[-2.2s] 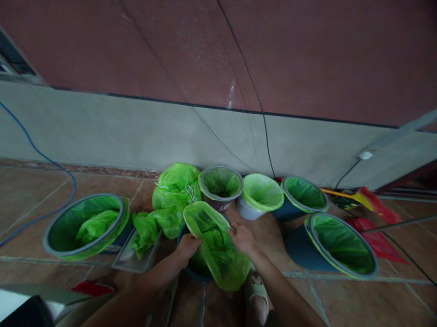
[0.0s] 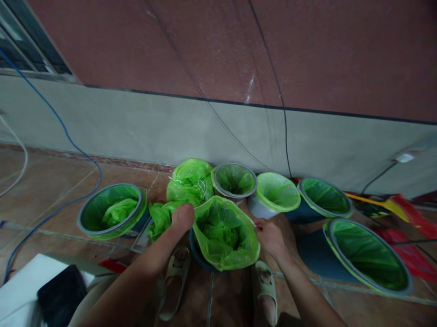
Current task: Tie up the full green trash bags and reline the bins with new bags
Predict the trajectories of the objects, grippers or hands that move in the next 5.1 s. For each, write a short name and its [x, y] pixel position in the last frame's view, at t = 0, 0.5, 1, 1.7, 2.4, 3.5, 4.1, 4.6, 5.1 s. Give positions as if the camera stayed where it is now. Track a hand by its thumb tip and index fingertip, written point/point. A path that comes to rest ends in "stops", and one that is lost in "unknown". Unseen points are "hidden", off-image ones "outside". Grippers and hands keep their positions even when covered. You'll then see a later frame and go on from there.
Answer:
filled green drawstring trash bag: [225, 234] [220, 235] [222, 239] [224, 243] [225, 243] [228, 240] [228, 243] [224, 237] [220, 242]
left hand: [191, 210]/[191, 214] [206, 198]/[209, 202] [230, 204]/[235, 199] [235, 218]/[242, 220] [238, 221]/[241, 222] [234, 218]/[237, 216] [229, 218]/[230, 226] [242, 244]/[243, 250] [234, 220]/[234, 229]
right hand: [258, 229]/[252, 227] [257, 211]/[257, 205] [246, 212]/[244, 202] [235, 216]/[236, 217] [234, 218]/[236, 222] [234, 211]/[236, 220] [253, 203]/[253, 205] [250, 194]/[243, 194] [239, 225]/[238, 232]

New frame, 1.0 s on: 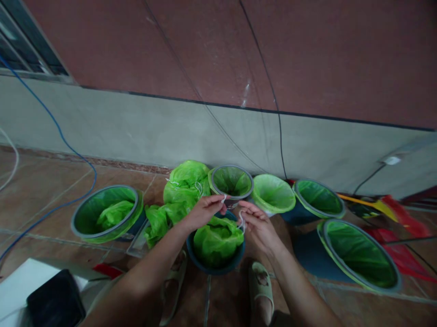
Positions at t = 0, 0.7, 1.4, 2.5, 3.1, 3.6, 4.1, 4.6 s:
left hand: [227, 205]/[232, 201] [232, 219]/[238, 221] [234, 222]/[237, 223] [230, 219]/[233, 217] [226, 220]/[227, 227] [239, 245]/[239, 251] [230, 222]/[231, 231] [229, 224]/[235, 226]
right hand: [242, 213]/[240, 204] [231, 217]/[232, 218] [231, 220]/[232, 224] [231, 212]/[233, 221] [249, 205]/[249, 206] [246, 196]/[240, 196] [236, 226]/[235, 233] [240, 229]/[232, 225]

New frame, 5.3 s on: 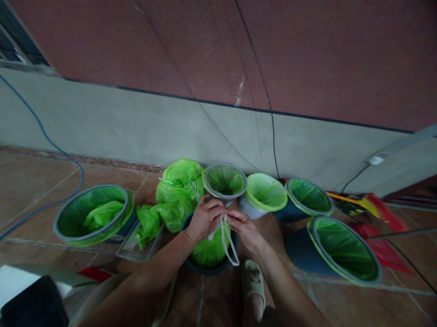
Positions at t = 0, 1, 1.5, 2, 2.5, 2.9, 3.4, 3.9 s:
left hand: [222, 214]/[231, 214] [227, 216]/[229, 219] [209, 212]/[208, 217] [225, 214]/[222, 221] [229, 220]/[227, 225] [225, 219]/[223, 218] [220, 216]/[228, 215] [226, 218]/[227, 219]
right hand: [225, 219]/[221, 216] [231, 221]/[225, 217] [234, 222]/[234, 230] [229, 218]/[233, 229] [232, 209]/[223, 214] [224, 222]/[227, 228] [228, 218]/[225, 220] [228, 217]/[229, 225]

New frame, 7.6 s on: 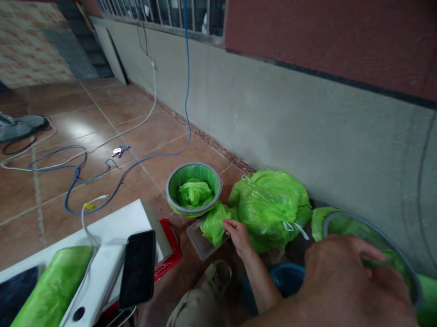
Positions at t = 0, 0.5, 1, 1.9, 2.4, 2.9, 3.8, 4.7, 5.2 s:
empty green drawstring trash bag: hidden hidden [296, 264] outside outside outside outside outside outside
small crumpled green plastic bag: hidden hidden hidden [222, 199] [222, 222] [222, 248] stops
right hand: [223, 222]/[221, 222] [252, 229]/[247, 228] [343, 290]/[343, 284] outside unknown

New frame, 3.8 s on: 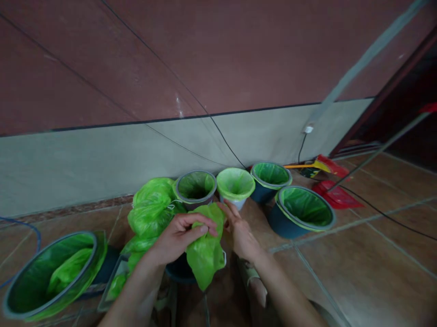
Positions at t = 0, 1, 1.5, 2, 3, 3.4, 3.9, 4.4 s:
empty green drawstring trash bag: [206, 245] [198, 232] [208, 228] [209, 226] [215, 232] [211, 235] [218, 237] [229, 225]
right hand: [226, 231]/[217, 205] [258, 203]/[261, 206] [268, 199]/[268, 204] [271, 198]/[274, 200] [277, 197]/[281, 206] [240, 206]/[243, 194] [229, 201]/[227, 201] [257, 192]/[258, 194]

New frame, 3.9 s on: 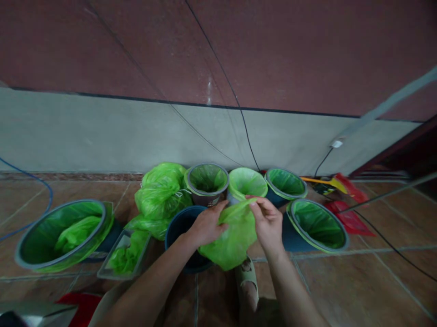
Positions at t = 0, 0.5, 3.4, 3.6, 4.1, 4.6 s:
empty green drawstring trash bag: [232, 235] [243, 225] [221, 216] [220, 216] [225, 224] [248, 209]
left hand: [228, 227]/[229, 201] [225, 226]/[225, 233] [192, 199]/[191, 197] [206, 205]/[208, 203] [224, 212]/[229, 207] [207, 227]/[213, 223]
right hand: [252, 202]/[249, 202] [288, 200]/[287, 202] [282, 207]/[290, 196] [234, 212]/[232, 201] [231, 210]/[226, 210] [309, 202]/[304, 202]

